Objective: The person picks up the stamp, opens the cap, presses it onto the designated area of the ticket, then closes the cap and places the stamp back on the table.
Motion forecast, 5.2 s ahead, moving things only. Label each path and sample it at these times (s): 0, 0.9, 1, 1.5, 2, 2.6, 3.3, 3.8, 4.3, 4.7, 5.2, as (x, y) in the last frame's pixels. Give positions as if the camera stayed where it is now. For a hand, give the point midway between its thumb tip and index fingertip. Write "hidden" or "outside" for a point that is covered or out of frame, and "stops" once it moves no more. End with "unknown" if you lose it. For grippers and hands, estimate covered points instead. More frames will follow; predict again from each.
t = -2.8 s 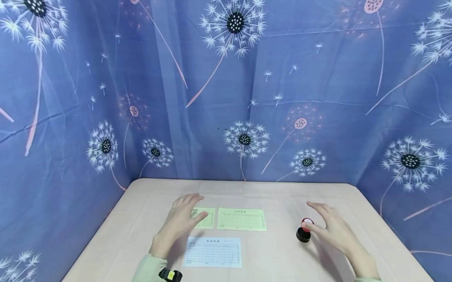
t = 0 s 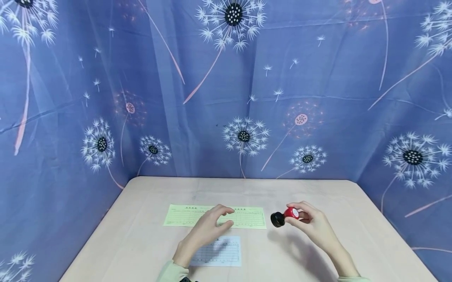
red-handled stamp: (285, 216) (272, 220) (271, 221) (267, 223) (264, 224) (262, 225) (264, 226) stops
left hand: (236, 217) (252, 224) (253, 223) (256, 224) (259, 226) (261, 228) (262, 230) (262, 229) (263, 228) (262, 224) (265, 229)
right hand: (288, 212) (277, 218) (276, 219) (272, 221) (269, 222) (267, 224) (270, 226) stops

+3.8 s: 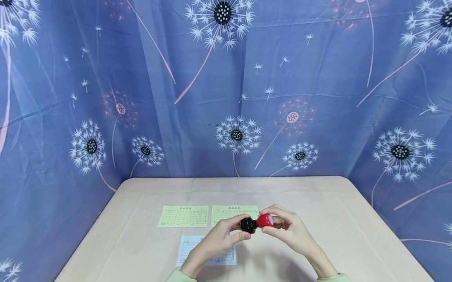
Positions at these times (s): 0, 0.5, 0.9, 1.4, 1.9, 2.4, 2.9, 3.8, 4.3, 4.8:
red-handled stamp: (257, 223) (259, 221) (258, 220) (258, 222) (260, 223) (260, 222) (260, 222) (286, 212) (284, 210) (286, 208)
left hand: (256, 227) (256, 226) (255, 222) (258, 227) (257, 235) (256, 235) (254, 234) (253, 232) (259, 236) (258, 229)
right hand: (264, 223) (265, 221) (265, 220) (264, 221) (267, 219) (267, 217) (267, 217) (294, 208) (293, 206) (295, 204)

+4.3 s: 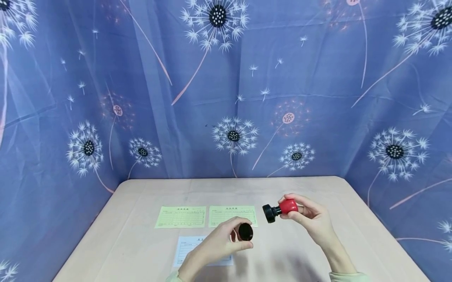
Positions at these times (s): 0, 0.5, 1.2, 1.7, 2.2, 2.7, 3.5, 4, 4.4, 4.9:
round black stamp cap: (245, 232) (245, 227) (258, 226) (264, 225) (270, 225) (276, 228) (277, 234) stops
left hand: (255, 235) (254, 229) (266, 228) (271, 226) (276, 228) (283, 229) (284, 234) (285, 235) (281, 230) (270, 221)

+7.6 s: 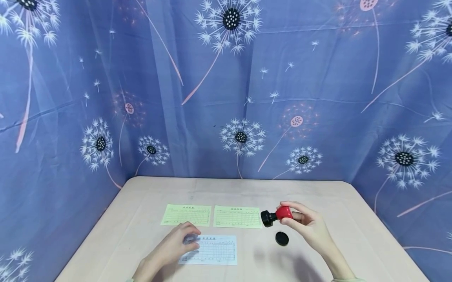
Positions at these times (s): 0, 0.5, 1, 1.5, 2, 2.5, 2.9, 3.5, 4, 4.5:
red-handled stamp: (276, 215) (266, 216) (263, 216) (260, 216) (257, 216) (255, 220) (253, 220) (247, 222) (244, 223) (240, 226)
left hand: (202, 240) (204, 248) (203, 245) (203, 243) (203, 247) stops
right hand: (284, 213) (273, 213) (269, 214) (267, 212) (264, 213) (261, 216) (258, 217) (252, 219) (250, 222) (244, 224)

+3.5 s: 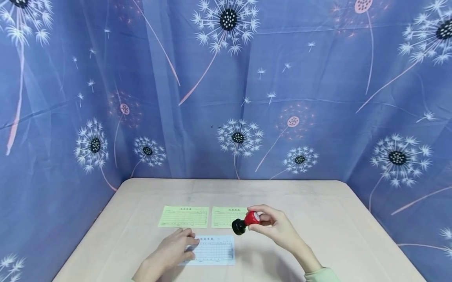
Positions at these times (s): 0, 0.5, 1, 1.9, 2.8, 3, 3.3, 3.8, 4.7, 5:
red-handled stamp: (246, 222) (243, 224) (239, 227) (232, 236) (229, 238) (228, 240) (227, 242) (224, 245) stops
right hand: (251, 219) (248, 222) (242, 225) (233, 233) (228, 237) (227, 239) (225, 240) (222, 243) stops

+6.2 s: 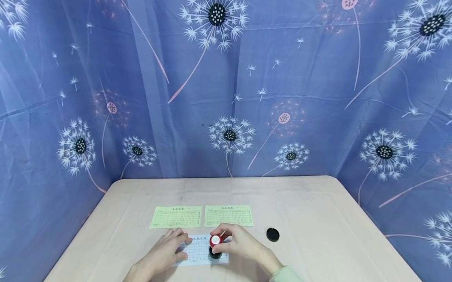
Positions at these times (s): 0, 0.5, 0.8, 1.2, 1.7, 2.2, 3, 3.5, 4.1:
red-handled stamp: (215, 246) (216, 246) (216, 245) (215, 246) (216, 246) (215, 245) (223, 229) (230, 223) (235, 217)
left hand: (193, 251) (194, 251) (194, 250) (193, 250) (193, 250) (193, 251) (193, 250) (193, 249) (198, 238)
right hand: (214, 245) (213, 244) (214, 244) (213, 244) (214, 244) (214, 244) (223, 224) (231, 216) (237, 210)

